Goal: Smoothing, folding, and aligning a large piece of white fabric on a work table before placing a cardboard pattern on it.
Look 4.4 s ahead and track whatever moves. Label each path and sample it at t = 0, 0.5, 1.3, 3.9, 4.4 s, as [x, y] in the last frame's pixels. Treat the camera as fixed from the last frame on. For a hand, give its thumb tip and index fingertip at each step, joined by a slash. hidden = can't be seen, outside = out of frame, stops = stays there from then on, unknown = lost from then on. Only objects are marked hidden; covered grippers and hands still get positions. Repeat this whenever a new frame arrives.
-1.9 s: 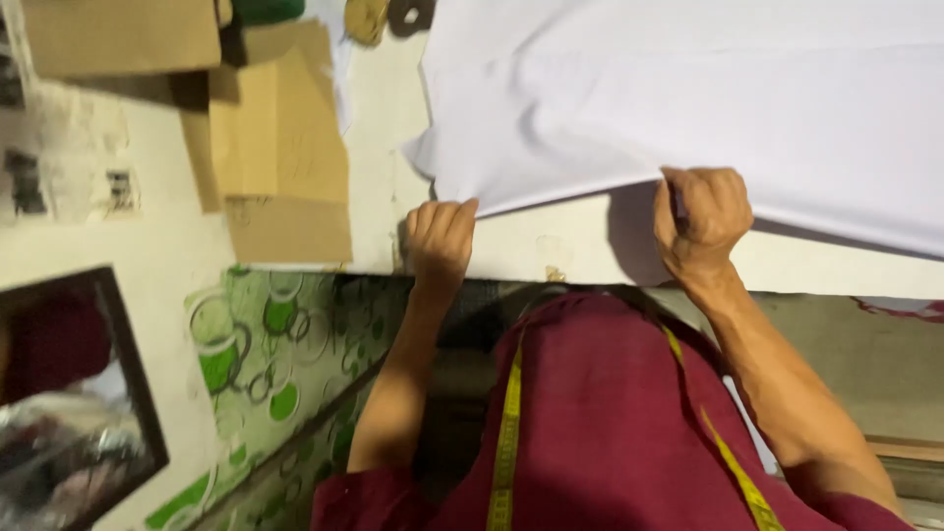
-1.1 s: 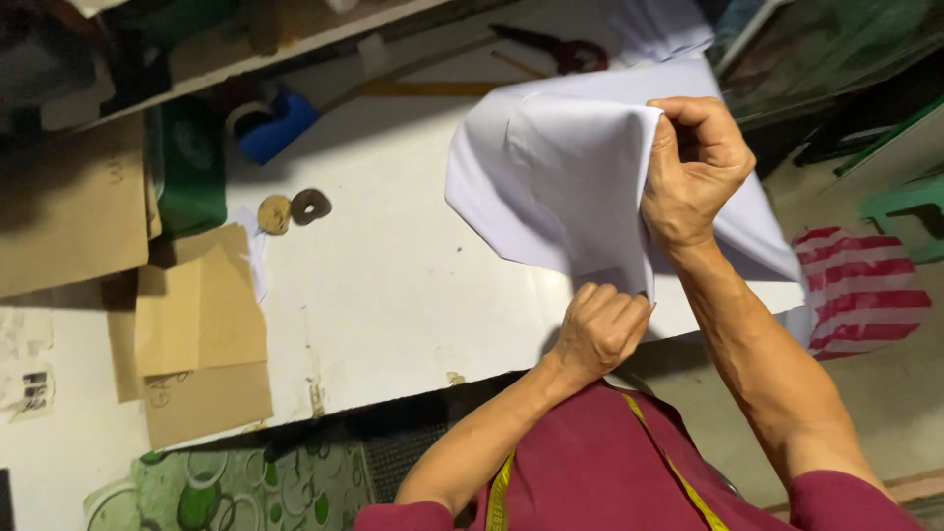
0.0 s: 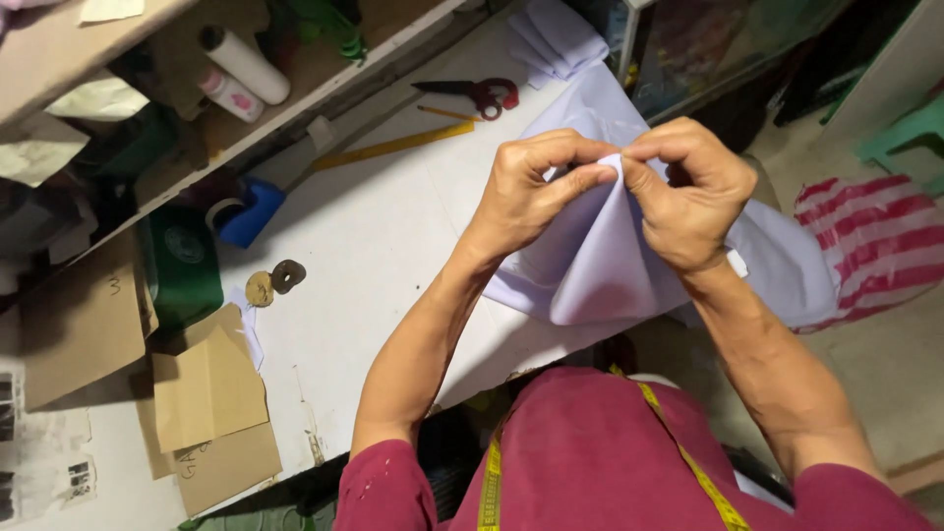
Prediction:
large white fabric: [605, 236] [629, 202] [672, 184] [375, 171] [443, 229]
left hand: [615, 175]/[619, 155] [622, 148]/[628, 142] [600, 138]/[600, 143] [135, 149]/[160, 185] [314, 339]/[322, 333]
right hand: [607, 153]/[626, 150] [645, 206]/[654, 202] [671, 249]/[669, 245] unknown

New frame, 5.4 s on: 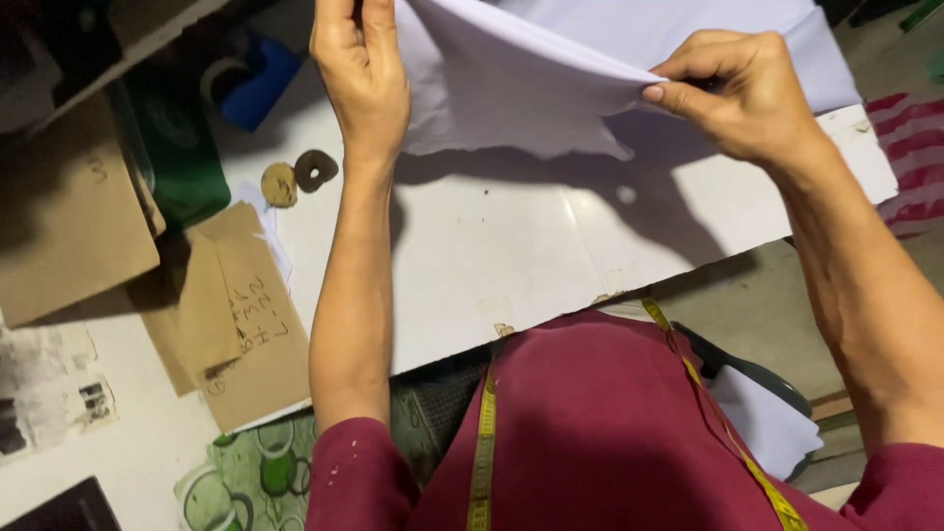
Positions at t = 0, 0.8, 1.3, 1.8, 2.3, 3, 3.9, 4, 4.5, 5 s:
large white fabric: [590, 74] [601, 66] [610, 63] [676, 70] [683, 74] [706, 92] [725, 81] [736, 78] [772, 59] [858, 41]
left hand: outside/[377, 14] outside outside outside [755, 25]/[774, 11] [687, 194]/[698, 167] [723, 177]/[727, 166] [717, 175]/[721, 165] [671, 158]/[672, 144] [626, 89]/[639, 104]
right hand: [641, 94]/[646, 83] [654, 88]/[665, 86] [660, 77]/[693, 76] [661, 137]/[664, 140] [676, 206]/[680, 215] [690, 185]/[693, 190] [719, 173]/[729, 169] [711, 176]/[724, 166] [764, 159]/[777, 160] [882, 141]/[911, 102]

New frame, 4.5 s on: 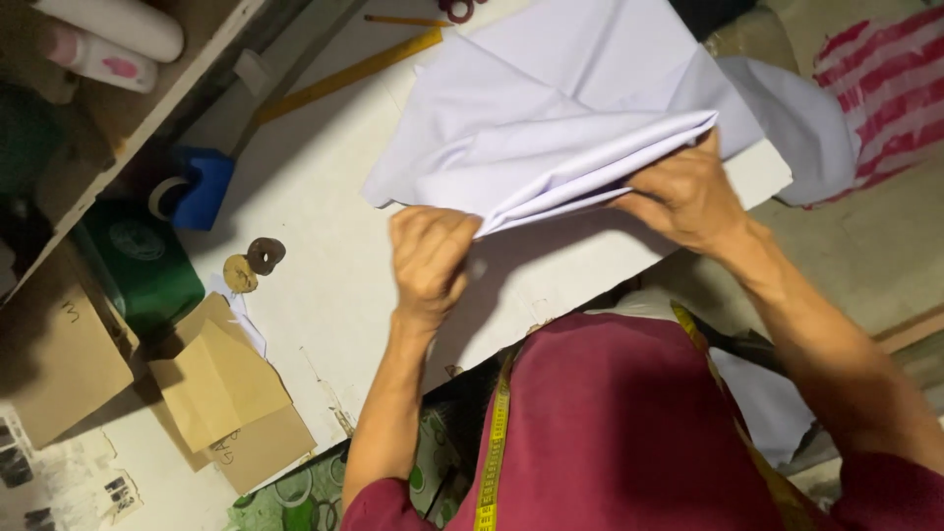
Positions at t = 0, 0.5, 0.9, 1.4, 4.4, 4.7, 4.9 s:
large white fabric: [568, 125] [569, 145] [567, 146] [561, 142] [359, 167] [307, 156] [445, 160]
left hand: [471, 251]/[485, 227] [358, 245]/[384, 246] [349, 252]/[380, 254] [346, 242]/[378, 243] [78, 207]/[127, 228] [221, 292]/[216, 283] [358, 313]/[363, 309]
right hand: [609, 198]/[626, 194] [653, 200]/[661, 167] [646, 197]/[660, 165] [655, 187]/[653, 156] unknown

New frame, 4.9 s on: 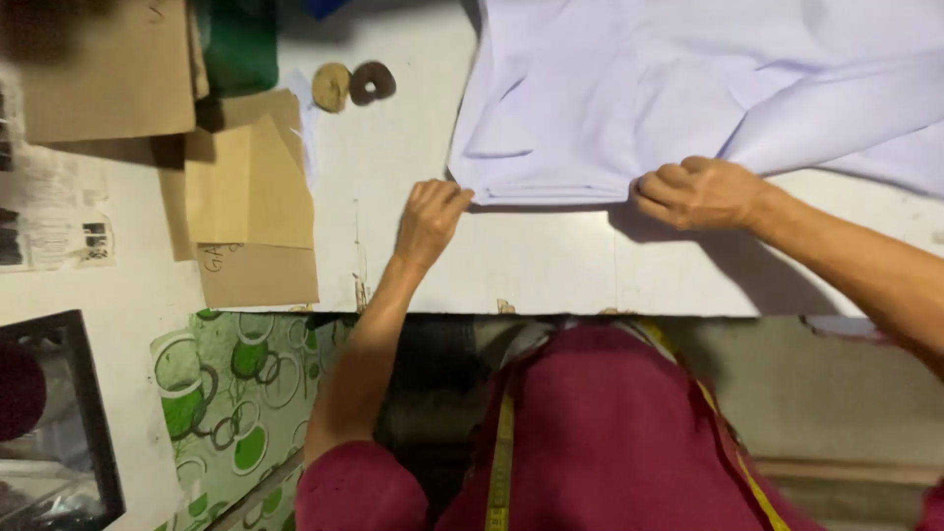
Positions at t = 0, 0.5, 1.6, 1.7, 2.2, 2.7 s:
large white fabric: [679, 96] [646, 163] [620, 74] [616, 62] [629, 185] [630, 182]
left hand: [464, 199]/[470, 198] [478, 252]/[473, 255] unknown
right hand: [641, 201]/[653, 200] [631, 253]/[643, 257] unknown

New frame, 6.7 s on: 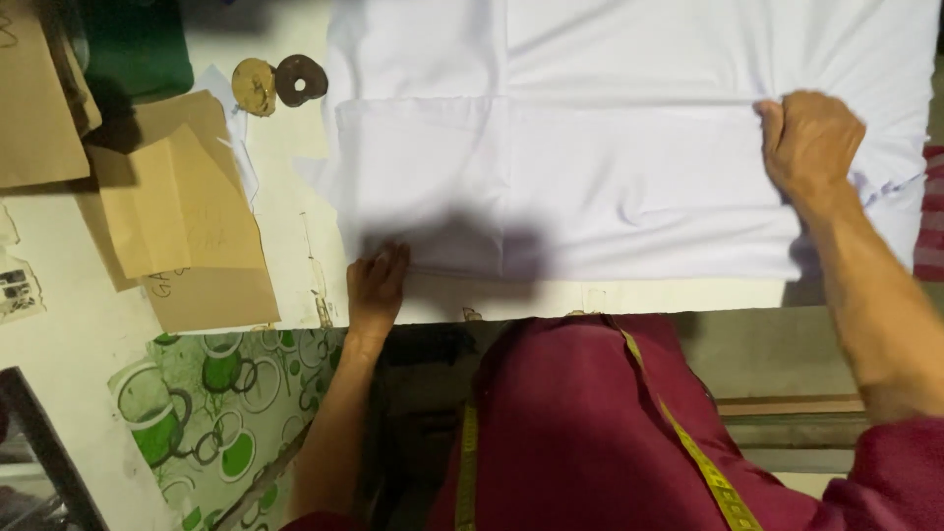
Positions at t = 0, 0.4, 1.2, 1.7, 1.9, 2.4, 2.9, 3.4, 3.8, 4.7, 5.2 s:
large white fabric: [619, 140] [604, 128] [555, 157] [528, 178] [517, 183] [510, 192] [519, 189] [566, 155] stops
left hand: [392, 259]/[405, 246] [419, 253]/[424, 236] [413, 263]/[426, 239] [419, 269]/[424, 250] [415, 266]/[421, 253] [407, 262]/[421, 253] [422, 263]/[423, 271] [435, 285]/[431, 258] [453, 288]/[421, 257] [465, 224]/[446, 184] [473, 232]/[445, 189]
right hand: [765, 94]/[791, 117] [712, 54]/[733, 18] [507, 215]/[533, 239] [522, 237]/[544, 243] [522, 240]/[542, 244] [511, 247]/[538, 251] [531, 247]/[546, 242] [464, 296]/[449, 251] [458, 308]/[440, 262] [473, 300]/[460, 254] [470, 187]/[487, 131]

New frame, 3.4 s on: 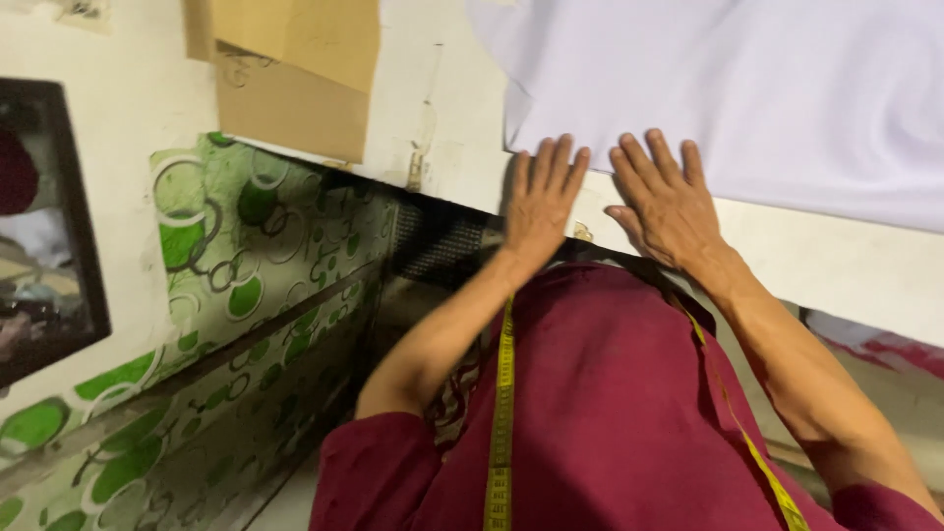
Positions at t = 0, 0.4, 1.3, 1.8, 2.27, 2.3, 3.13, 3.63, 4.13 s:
large white fabric: [715, 91] [715, 91] [715, 91] [715, 91] [715, 91] [715, 91] [765, 82] [733, 64] [734, 81]
left hand: [568, 185]/[585, 150] [581, 197]/[568, 147] [637, 126]/[644, 67] [636, 141]/[638, 74] [657, 116]/[664, 62] [660, 104]/[671, 48] [690, 131]/[688, 57] [678, 122]/[664, 51] [616, 139]/[605, 68]
right hand: [609, 206]/[612, 149] [599, 216]/[597, 158] [609, 215]/[615, 159] [677, 79]/[730, 16] [659, 137]/[703, 82] [659, 136]/[704, 82] outside outside outside

